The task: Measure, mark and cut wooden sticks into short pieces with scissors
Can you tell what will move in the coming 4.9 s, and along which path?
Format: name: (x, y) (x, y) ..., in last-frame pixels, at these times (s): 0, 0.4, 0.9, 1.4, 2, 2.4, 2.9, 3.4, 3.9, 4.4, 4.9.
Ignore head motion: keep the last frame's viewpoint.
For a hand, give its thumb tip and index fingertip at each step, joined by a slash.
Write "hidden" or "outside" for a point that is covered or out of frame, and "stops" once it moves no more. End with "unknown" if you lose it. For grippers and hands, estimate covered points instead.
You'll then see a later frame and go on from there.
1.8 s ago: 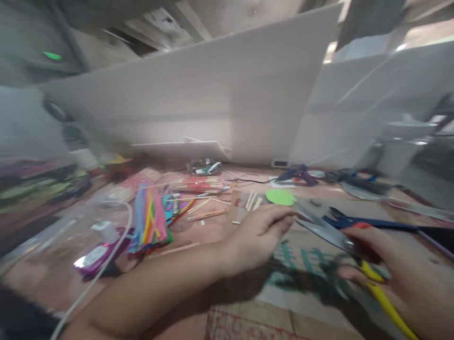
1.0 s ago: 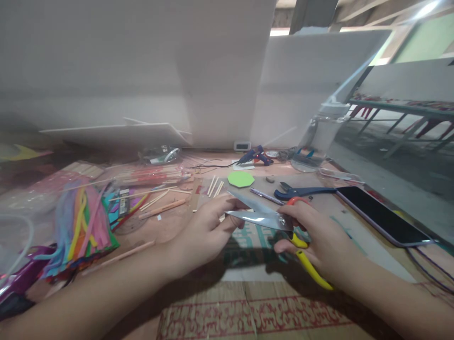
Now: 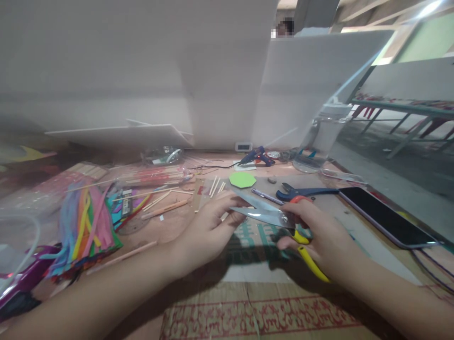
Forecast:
scissors with red and yellow handles: (287, 223) (287, 225) (288, 222) (287, 224) (285, 224) (286, 223) (290, 214) (289, 215) stops
flat wooden craft stick: (230, 216) (230, 217) (229, 215) (230, 213) (228, 217) (230, 218) (226, 204) (228, 203) (224, 217) (215, 223) (215, 223)
left hand: (247, 210)/(253, 216) (245, 212)/(253, 216) (244, 211)/(252, 215) (243, 209)/(254, 213) (249, 217)/(260, 218) (251, 214)/(257, 220) (242, 212)/(223, 216) (246, 212)/(224, 219) (241, 198)/(222, 214) (224, 189)/(215, 204) (213, 176)/(202, 192)
right hand: (276, 241)/(279, 216) (276, 243)/(279, 221) (276, 239)/(281, 218) (272, 242)/(278, 223) (271, 242)/(279, 223) (274, 241)/(280, 223) (279, 221)/(282, 208) (277, 224)/(280, 210) stops

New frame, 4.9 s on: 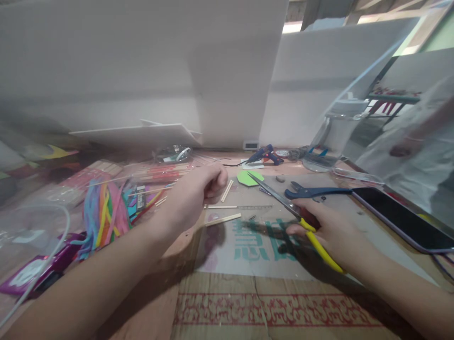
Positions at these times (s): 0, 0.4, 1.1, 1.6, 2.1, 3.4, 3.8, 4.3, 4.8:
left hand: (223, 173)/(213, 187) (221, 174)/(219, 188) (210, 171)/(209, 176) (184, 195)/(183, 195) (164, 203)/(165, 199) (251, 201)/(258, 198) (259, 205)/(259, 209) (257, 209)/(262, 217) (253, 210)/(259, 222)
right hand: (287, 223)/(289, 210) (286, 223)/(288, 210) (283, 224)/(287, 210) (282, 226)/(287, 211) (281, 226)/(286, 213) (281, 230)/(285, 215) (281, 235)/(286, 219) (281, 237)/(285, 220) (282, 240)/(286, 222)

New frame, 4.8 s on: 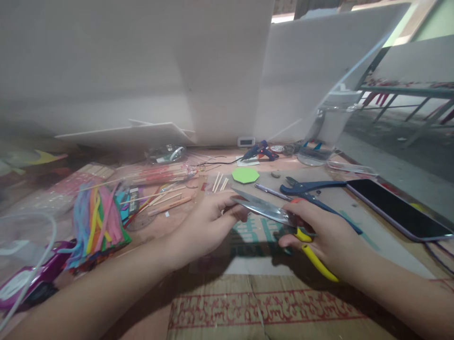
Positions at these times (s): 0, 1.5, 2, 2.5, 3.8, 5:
scissors with red and yellow handles: (292, 220) (292, 222) (288, 221) (277, 208) stops
thin round wooden stick: (236, 207) (236, 206) (240, 209) (227, 208) (249, 204) (248, 202)
left hand: (246, 209)/(252, 220) (247, 207)/(247, 218) (252, 206)/(257, 216) (235, 181)/(238, 188) (250, 209)/(254, 218) (244, 206)/(246, 222)
right hand: (277, 237)/(281, 219) (277, 239)/(282, 219) (275, 231)/(279, 219) (281, 216)/(276, 200) (248, 199)/(247, 204) (250, 198)/(245, 200)

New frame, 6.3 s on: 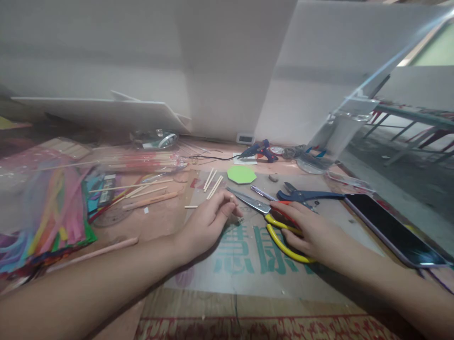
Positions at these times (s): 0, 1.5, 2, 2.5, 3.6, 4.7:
scissors with red and yellow handles: (273, 214) (277, 205) (277, 205) (277, 205) (268, 208) (264, 212)
thin round wooden stick: (231, 201) (230, 192) (229, 192) (231, 195) (223, 196) (217, 210)
left hand: (234, 203)/(237, 211) (232, 198)/(234, 211) (232, 198)/(234, 210) (230, 197)/(237, 200) (225, 196)/(232, 200) (227, 206)/(232, 214)

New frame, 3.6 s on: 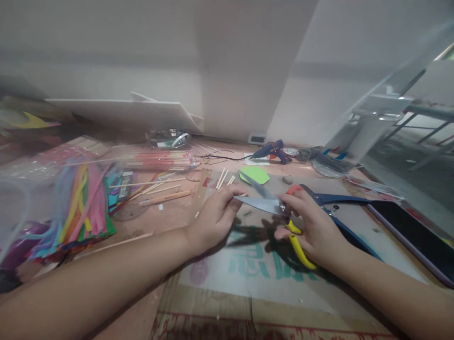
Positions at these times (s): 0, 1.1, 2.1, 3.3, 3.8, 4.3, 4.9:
thin round wooden stick: (238, 197) (232, 211) (232, 210) (233, 209) (238, 204) (233, 209) (232, 210)
left hand: (241, 198)/(247, 201) (242, 208)/(247, 216) (245, 208)/(252, 214) (238, 208)/(244, 215) (242, 203)/(249, 208) (242, 208)/(247, 215) (244, 211)/(251, 215)
right hand: (274, 232)/(276, 200) (270, 231)/(274, 211) (270, 231)/(272, 210) (269, 234)/(273, 210) (272, 229)/(276, 202) (269, 233)/(272, 208) (270, 233)/(273, 208)

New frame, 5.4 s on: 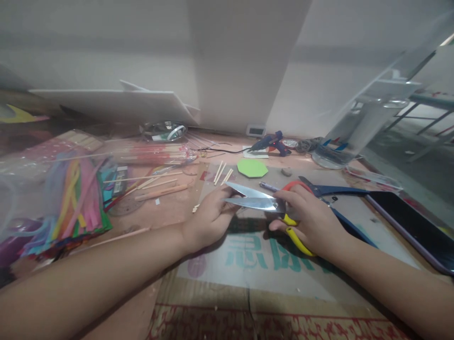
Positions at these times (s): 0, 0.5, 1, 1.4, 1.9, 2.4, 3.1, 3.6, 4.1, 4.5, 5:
scissors with red and yellow handles: (279, 208) (279, 208) (280, 208) (282, 206) (281, 207) (282, 207) (282, 207) (279, 205) (278, 203) (271, 207) (271, 212)
thin round wooden stick: (230, 201) (230, 203) (231, 199) (232, 196) (233, 198) (233, 198) (236, 197) (212, 210) stops
plastic packet of wooden skewers: (157, 153) (157, 153) (157, 153) (157, 153) (157, 153) (157, 153) (157, 153) (157, 153) (139, 144) (115, 157) (115, 157)
left hand: (238, 201)/(246, 205) (239, 203)/(247, 210) (245, 197)/(248, 207) (240, 195)/(249, 196) (238, 199)/(242, 207) (237, 199)/(243, 207) (240, 202)/(248, 207) unknown
right hand: (267, 224)/(272, 203) (268, 224)/(270, 201) (269, 223)/(271, 201) (269, 220)/(273, 197) (268, 223)/(271, 198) (268, 225)/(271, 200) (268, 225)/(272, 198) (267, 215)/(271, 197) (266, 215)/(269, 196) (263, 221)/(263, 198) (266, 225)/(263, 206)

